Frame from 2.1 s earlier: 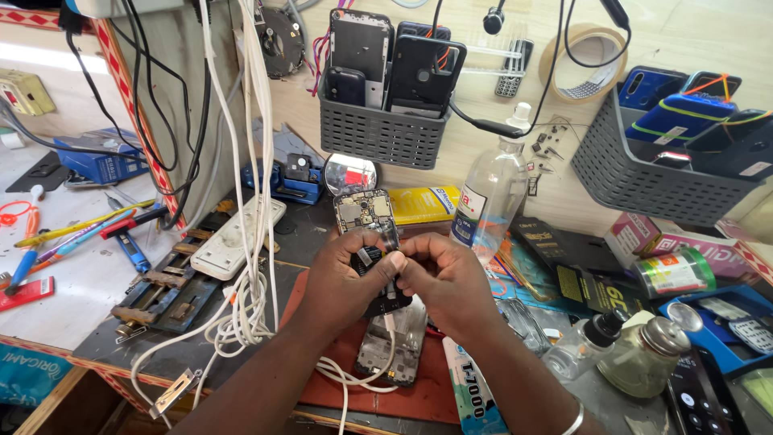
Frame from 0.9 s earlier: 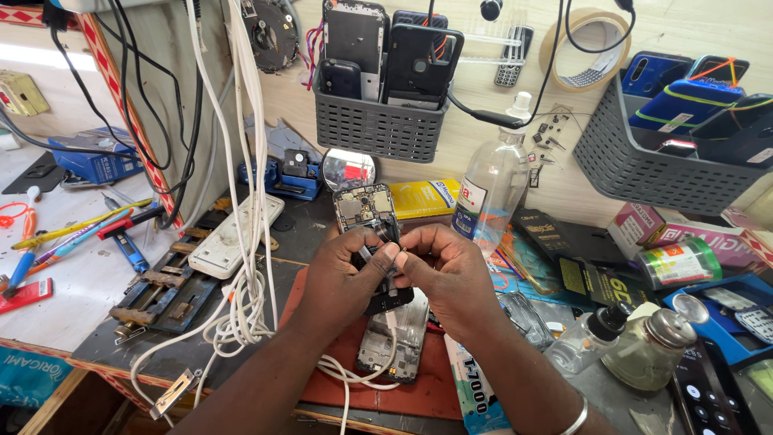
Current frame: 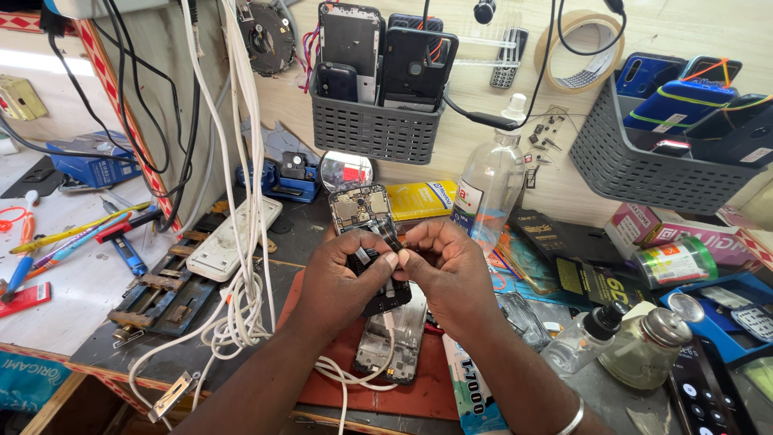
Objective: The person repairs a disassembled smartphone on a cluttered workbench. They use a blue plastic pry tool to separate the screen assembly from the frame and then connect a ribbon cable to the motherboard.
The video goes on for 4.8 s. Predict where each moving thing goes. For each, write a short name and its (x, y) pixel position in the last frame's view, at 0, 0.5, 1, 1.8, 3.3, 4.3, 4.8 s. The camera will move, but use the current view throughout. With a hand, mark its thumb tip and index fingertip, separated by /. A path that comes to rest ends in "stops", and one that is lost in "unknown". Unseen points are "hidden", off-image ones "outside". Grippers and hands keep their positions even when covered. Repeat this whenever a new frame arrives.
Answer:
opened black smartphone: (372, 247) (372, 248) (375, 250) (373, 251) (376, 256) (376, 282) (369, 247)
left hand: (391, 262)/(386, 253) (391, 260)/(386, 254) (394, 261)/(388, 258) (384, 262)/(377, 255) (389, 266)/(381, 261) (369, 250)/(375, 267) (377, 245)/(370, 258)
right hand: (401, 255)/(404, 244) (405, 254)/(404, 245) (403, 253)/(403, 244) (397, 263)/(397, 250) (396, 267)/(397, 241) (411, 273)/(410, 256) (404, 235)/(391, 226)

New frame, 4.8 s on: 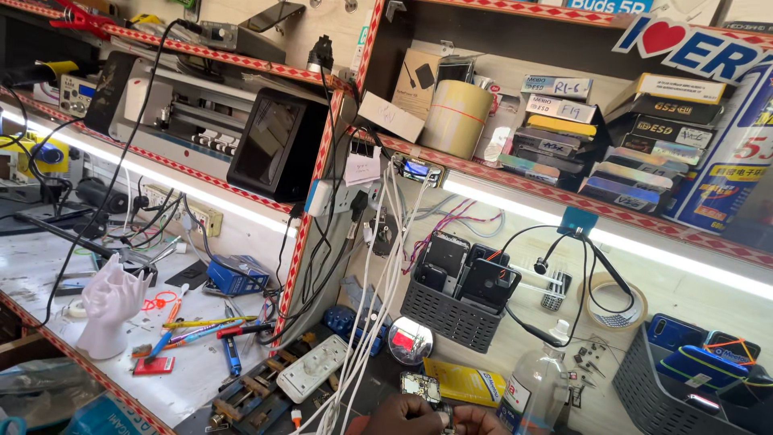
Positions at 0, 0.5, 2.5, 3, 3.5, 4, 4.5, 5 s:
opened black smartphone: (428, 417) (438, 415) hidden (436, 405) (439, 404) (429, 419) (418, 398) (420, 404)

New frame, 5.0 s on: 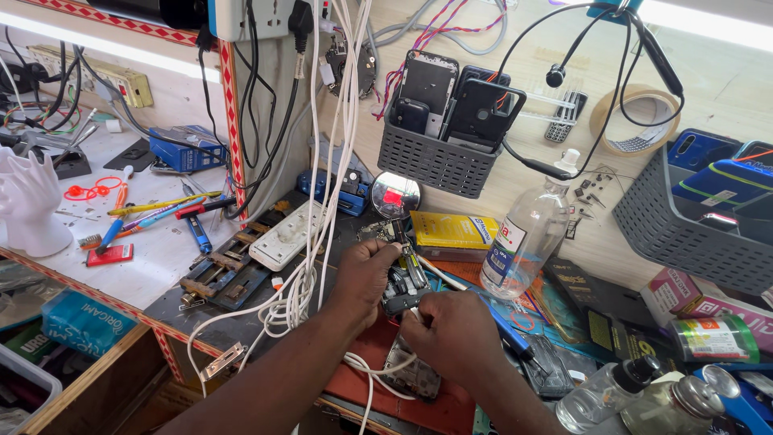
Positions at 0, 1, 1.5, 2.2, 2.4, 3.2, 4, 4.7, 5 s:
opened black smartphone: (400, 266) (407, 248) (411, 264) (404, 267) (405, 269) (405, 271) (408, 277) (404, 263) (405, 266)
white charging cable: (402, 364) (410, 322) (417, 332) (406, 338) (406, 341) (407, 344) (402, 348) hidden hidden
left hand: (397, 244)/(399, 252) (412, 221)/(407, 232) (424, 250)/(417, 262) (412, 260)/(413, 262) (411, 258)/(412, 261) (416, 267)/(412, 267) (420, 271)/(416, 280) stops
right hand: (408, 319)/(424, 328) (446, 272)/(443, 280) (425, 284)/(440, 279) (415, 297)/(426, 292) (415, 300)/(424, 294) (415, 301)/(423, 296) (417, 298)/(427, 299) (415, 278)/(430, 277) (419, 279)/(435, 278)

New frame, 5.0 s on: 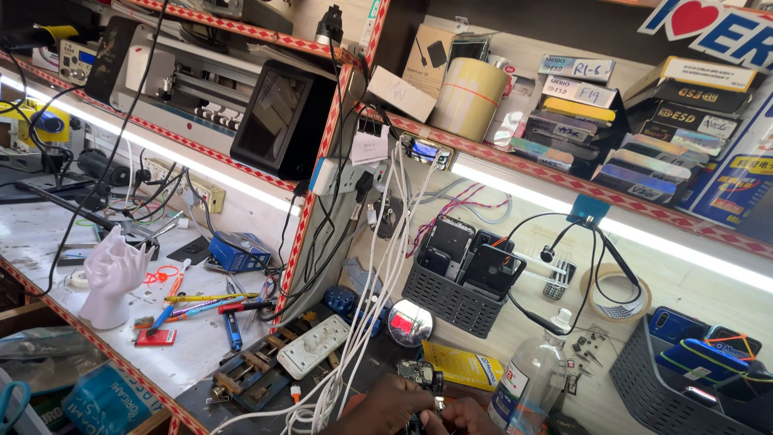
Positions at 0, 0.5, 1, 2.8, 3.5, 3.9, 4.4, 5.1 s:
opened black smartphone: (420, 396) (424, 404) (449, 406) (452, 413) stops
left hand: (429, 402)/(425, 410) (430, 402)/(427, 408) (448, 414)/(444, 415) unknown
right hand: (430, 413)/(446, 415) (460, 396)/(467, 400) (480, 388)/(471, 393) (470, 412)/(464, 405) (471, 414)/(465, 408) stops

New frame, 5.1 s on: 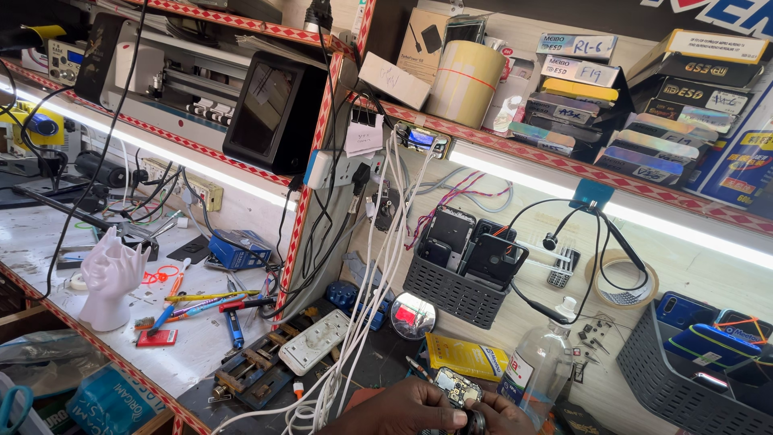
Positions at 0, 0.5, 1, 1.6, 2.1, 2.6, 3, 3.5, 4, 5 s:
opened black smartphone: (454, 405) (446, 405) (436, 391) (439, 380) (443, 375) (429, 381) (431, 385) (429, 377) (436, 385) (362, 402)
left hand: (458, 410)/(451, 421) (449, 409)/(445, 411) (443, 395)/(426, 336) (427, 356)/(419, 339) (415, 340)/(428, 348) (415, 338)/(424, 337) (416, 340)/(428, 338) (419, 343)/(427, 341) (431, 354)/(437, 349) (375, 366)/(358, 364)
right hand: (475, 400)/(472, 399) (480, 380)/(481, 394) (443, 395)/(457, 393) (443, 409)/(441, 385) (472, 398)/(435, 380) (469, 395)/(428, 382) (451, 413)/(425, 398) (437, 408)/(433, 394) (445, 410)/(433, 396) (471, 383)/(451, 393)

